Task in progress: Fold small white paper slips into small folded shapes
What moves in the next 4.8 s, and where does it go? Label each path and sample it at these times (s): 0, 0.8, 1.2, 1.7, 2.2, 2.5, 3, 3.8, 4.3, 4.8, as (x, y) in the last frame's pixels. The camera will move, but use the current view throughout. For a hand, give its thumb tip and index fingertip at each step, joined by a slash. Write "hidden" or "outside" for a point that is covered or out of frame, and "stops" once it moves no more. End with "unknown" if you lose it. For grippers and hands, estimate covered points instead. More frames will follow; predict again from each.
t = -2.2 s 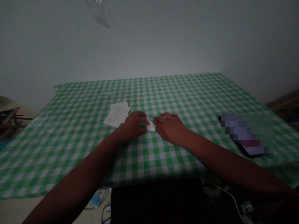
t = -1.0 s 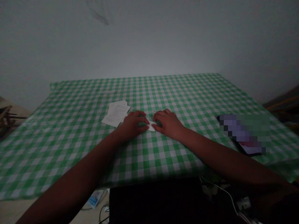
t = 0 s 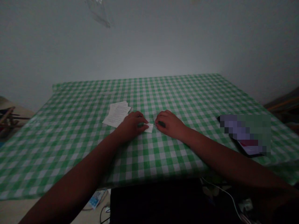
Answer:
left hand: (147, 127)/(148, 125) (149, 132)/(151, 125) (147, 130)/(151, 125) (145, 129)/(151, 126) (148, 131)/(154, 129) (147, 131)/(154, 129) (146, 131)/(154, 128) (147, 131)/(151, 126) (146, 126)/(149, 126) (149, 132)/(154, 127)
right hand: (156, 125)/(155, 126) (154, 128)/(156, 126) (155, 125)/(158, 125) (151, 128)/(156, 128) (151, 131)/(157, 131) (151, 131)/(157, 131) (151, 129)/(158, 129) (157, 128)/(151, 126) (155, 130)/(152, 132) (155, 130)/(155, 132)

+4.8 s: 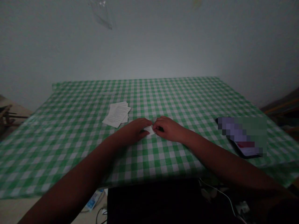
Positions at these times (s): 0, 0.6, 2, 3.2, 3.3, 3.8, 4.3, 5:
small folded white paper: (150, 130) (152, 131) (154, 134) (153, 130) (153, 127) (152, 122) (154, 126) (154, 129)
left hand: (149, 132)/(154, 127) (149, 130)/(152, 131) (152, 138)/(155, 135) (150, 129)/(148, 131) (150, 127)/(149, 129) (150, 124)/(148, 123) (152, 126)/(151, 122) (153, 126)/(151, 125)
right hand: (155, 131)/(155, 133) (154, 127)/(154, 128) (158, 136)/(155, 134) (153, 127)/(155, 129) (153, 126)/(155, 128) (154, 123)/(155, 123) (155, 124)/(156, 124) (153, 125)/(154, 121)

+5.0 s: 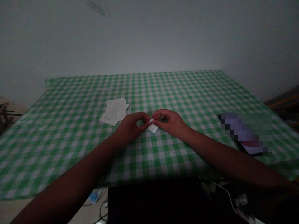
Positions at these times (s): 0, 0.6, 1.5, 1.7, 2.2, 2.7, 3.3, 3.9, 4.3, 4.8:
small folded white paper: (153, 126) (153, 127) (154, 123) (154, 124) (158, 117) (155, 123) (152, 124) stops
left hand: (151, 123)/(150, 123) (151, 124)/(150, 123) (148, 124)/(148, 121) (150, 124)/(149, 122) (146, 120)/(145, 119) (149, 121)/(148, 121) (150, 121)/(149, 121) (150, 122)/(151, 124) (149, 121)/(150, 122) (149, 119)/(148, 121)
right hand: (152, 123)/(152, 118) (152, 122)/(152, 122) (155, 117)/(155, 119) (155, 117)/(154, 119) (158, 111)/(160, 113) (154, 117)/(155, 119) (153, 121)/(152, 121) (151, 123)/(152, 125) (151, 125)/(151, 122) (153, 124)/(150, 122)

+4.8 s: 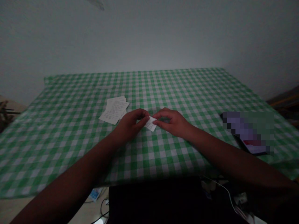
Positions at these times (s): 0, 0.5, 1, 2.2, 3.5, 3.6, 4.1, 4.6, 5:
right hand: (154, 123)/(151, 120) (153, 123)/(152, 121) (155, 121)/(155, 120) (154, 120)/(157, 117) (156, 118)/(157, 120) (156, 118)/(156, 120) (157, 117)/(158, 120) (159, 115)/(157, 118) (158, 118)/(159, 120)

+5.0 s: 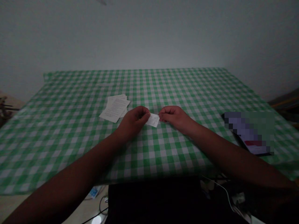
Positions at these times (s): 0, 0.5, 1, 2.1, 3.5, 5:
small folded white paper: (153, 120) (154, 122) (151, 126) (149, 126) (154, 125) (153, 125)
left hand: (150, 115)/(149, 117) (149, 118)/(149, 119) (147, 119)/(147, 120) (145, 126)/(148, 123) (147, 127)/(148, 123) (150, 130)/(149, 124)
right hand: (159, 117)/(160, 119) (159, 119)/(159, 122) (158, 123)/(153, 124) (155, 130)/(149, 127) (152, 134)/(152, 124) (155, 123)/(156, 120)

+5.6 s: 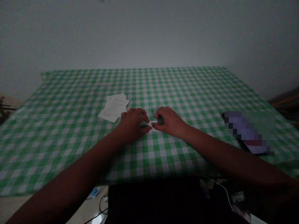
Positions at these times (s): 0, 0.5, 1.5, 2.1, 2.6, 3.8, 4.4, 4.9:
right hand: (153, 125)/(157, 120) (154, 123)/(158, 120) (161, 118)/(163, 118) (157, 120)/(160, 118) (154, 124)/(158, 120) (158, 118)/(161, 117) (157, 120)/(162, 118) (159, 118)/(157, 117)

